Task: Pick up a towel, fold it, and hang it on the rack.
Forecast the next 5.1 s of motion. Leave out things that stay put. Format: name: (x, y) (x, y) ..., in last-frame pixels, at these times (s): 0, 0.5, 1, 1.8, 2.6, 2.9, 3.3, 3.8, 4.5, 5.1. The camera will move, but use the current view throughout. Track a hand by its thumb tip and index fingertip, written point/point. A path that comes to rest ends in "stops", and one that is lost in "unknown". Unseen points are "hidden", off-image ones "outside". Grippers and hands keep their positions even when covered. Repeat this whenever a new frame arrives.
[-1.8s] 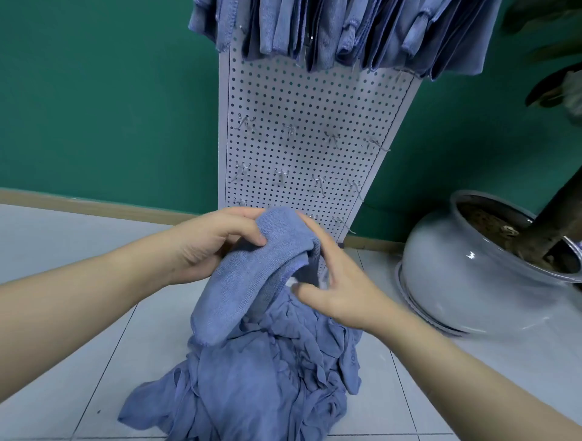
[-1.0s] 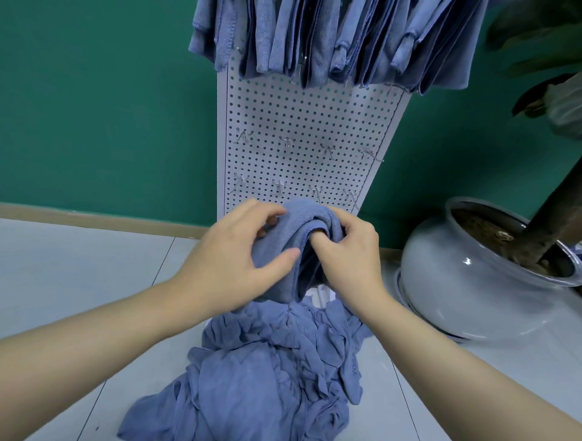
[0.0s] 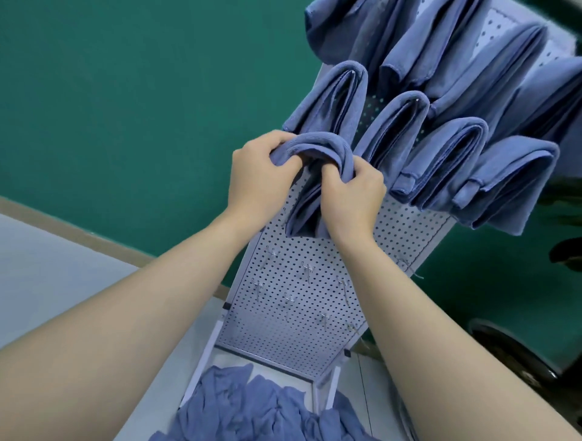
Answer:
blue towel: (314, 168) (313, 156) (309, 175) (306, 222) stops
blue towel: outside outside outside outside outside (283, 416) outside outside (334, 437) outside
left hand: (295, 156)/(306, 144) (302, 147)/(305, 154) (291, 187)/(299, 186) (192, 439)/(199, 422) (253, 380)/(249, 387) (296, 337)/(291, 343) (294, 379)/(292, 380) (296, 429)/(304, 375) (307, 366)/(308, 375) (316, 384)/(295, 376)
right hand: (332, 169)/(338, 185) (332, 159)/(333, 168) (310, 185)/(313, 202) outside/(252, 438) (261, 410)/(252, 426) (297, 353)/(297, 377) (278, 393)/(318, 423) (319, 377)/(318, 402) (364, 342)/(352, 347) (301, 408)/(299, 373)

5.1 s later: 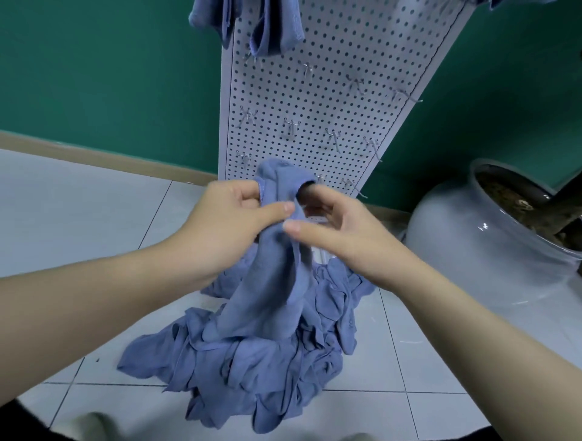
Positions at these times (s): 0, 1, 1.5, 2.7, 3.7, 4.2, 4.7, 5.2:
blue towel: (273, 259) (255, 257) (258, 240) (274, 265) (317, 235) (315, 234) (294, 265) (292, 246)
left hand: (298, 204)/(280, 210) (289, 206)/(290, 200) (273, 194)/(274, 189) (283, 203)/(295, 211) (261, 188)/(275, 197) (234, 167)/(248, 185) (295, 207)/(292, 203) (254, 168)/(259, 194)
right hand: (287, 229)/(284, 205) (299, 214)/(297, 249) (283, 248)/(287, 237) (300, 237)/(289, 245) (399, 166)/(378, 173) (400, 170)/(386, 193) (299, 215)/(314, 231) (334, 194)/(334, 217)

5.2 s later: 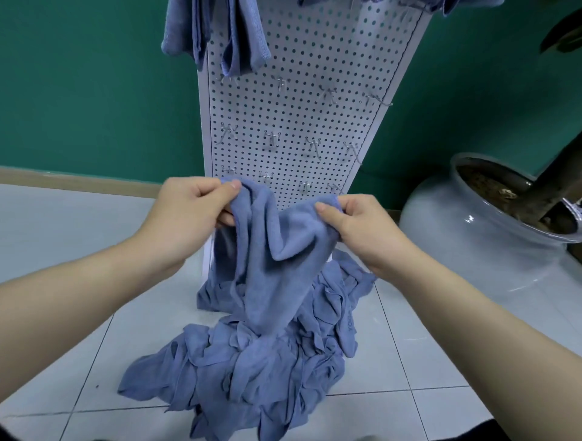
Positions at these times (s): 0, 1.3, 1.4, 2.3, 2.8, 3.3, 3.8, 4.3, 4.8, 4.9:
blue towel: (273, 255) (287, 210) (288, 208) (274, 215) (269, 248) (255, 280) (271, 271) (268, 263) (283, 253) (285, 244)
left hand: (233, 183)/(240, 208) (194, 153)/(210, 160) (195, 153)/(211, 159) (178, 158)/(170, 152) (211, 182)/(207, 184) (266, 211)/(262, 211) (264, 226)/(284, 211) (286, 211)/(274, 179) (269, 227)/(239, 214) (266, 219)/(244, 210)
right hand: (312, 201)/(317, 223) (398, 166)/(392, 184) (401, 161)/(390, 176) (376, 174)/(386, 167) (338, 206)/(333, 213) (275, 222)/(262, 220) (286, 216)/(272, 216) (293, 193)/(287, 226) (324, 187)/(318, 205) (340, 183)/(333, 202)

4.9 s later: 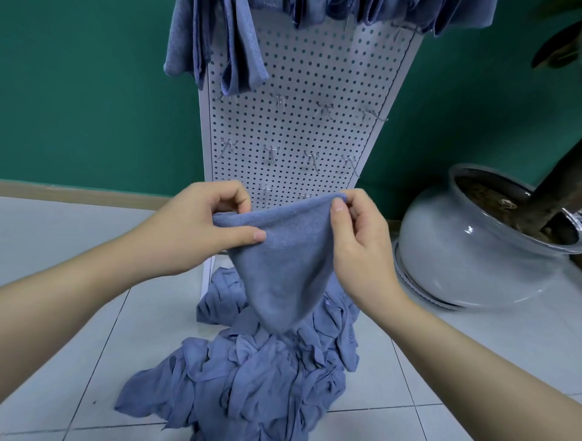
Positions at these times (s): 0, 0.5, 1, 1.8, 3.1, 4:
blue towel: (282, 259) (308, 267) (286, 249) (257, 268) (281, 234) (328, 189)
left hand: (263, 234)/(241, 226) (267, 232)/(240, 243) (266, 210)/(273, 213) (258, 223)/(259, 215) (302, 261)/(294, 242) (293, 264)/(297, 268)
right hand: (336, 198)/(329, 218) (360, 182)/(351, 195) (312, 187)/(303, 204) (275, 223)/(271, 254) (304, 167)/(283, 163) (363, 123)/(353, 122)

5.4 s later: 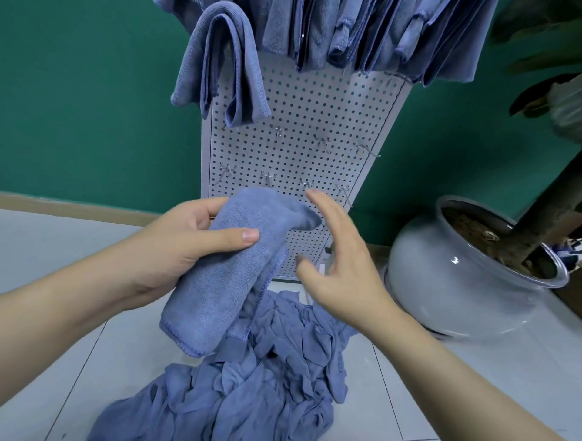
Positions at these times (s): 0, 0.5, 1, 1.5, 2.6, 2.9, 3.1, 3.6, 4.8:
blue towel: (238, 264) (241, 286) (310, 217) (354, 41) (309, 25) (310, 45) (309, 43) (293, 122) (293, 122)
left hand: (252, 240)/(267, 225) (276, 251)/(272, 240) (303, 217)/(290, 197) (279, 72)/(296, 59) (271, 44)/(284, 51) (274, 66)/(280, 74) (272, 91)/(276, 96) (237, 200)/(236, 194) (270, 238)/(273, 239)
right hand: (299, 256)/(302, 196) (285, 253)/(274, 204) (312, 207)/(307, 193) (342, 70)/(328, 58) (322, 49)/(320, 60) (316, 57)/(307, 60) (309, 71)/(299, 77) (285, 207)/(286, 202) (269, 289)/(281, 303)

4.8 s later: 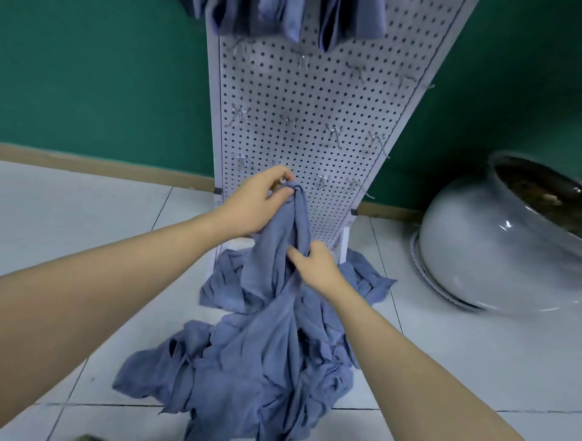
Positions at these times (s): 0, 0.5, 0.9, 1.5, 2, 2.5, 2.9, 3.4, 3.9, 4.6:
blue towel: (277, 264) (264, 258) (278, 253) (273, 259) (284, 278) (295, 295) (303, 252) (290, 266) (301, 260) (281, 263)
left hand: (289, 189)/(292, 190) (238, 148)/(242, 162) (242, 230)/(200, 224) (254, 229)/(213, 212) (225, 229)/(220, 224) (260, 221)/(233, 241) (277, 256)/(272, 260) (293, 217)/(309, 199) (297, 222)/(301, 236) (243, 198)/(243, 213)
right hand: (287, 249)/(300, 264) (369, 213)/(374, 232) (370, 190)/(362, 206) (339, 256)/(350, 261) (309, 281)/(331, 287) (329, 218)/(312, 218) (340, 194)/(322, 194) (295, 234)/(295, 221) (302, 219)/(300, 218) (343, 207)/(330, 227)

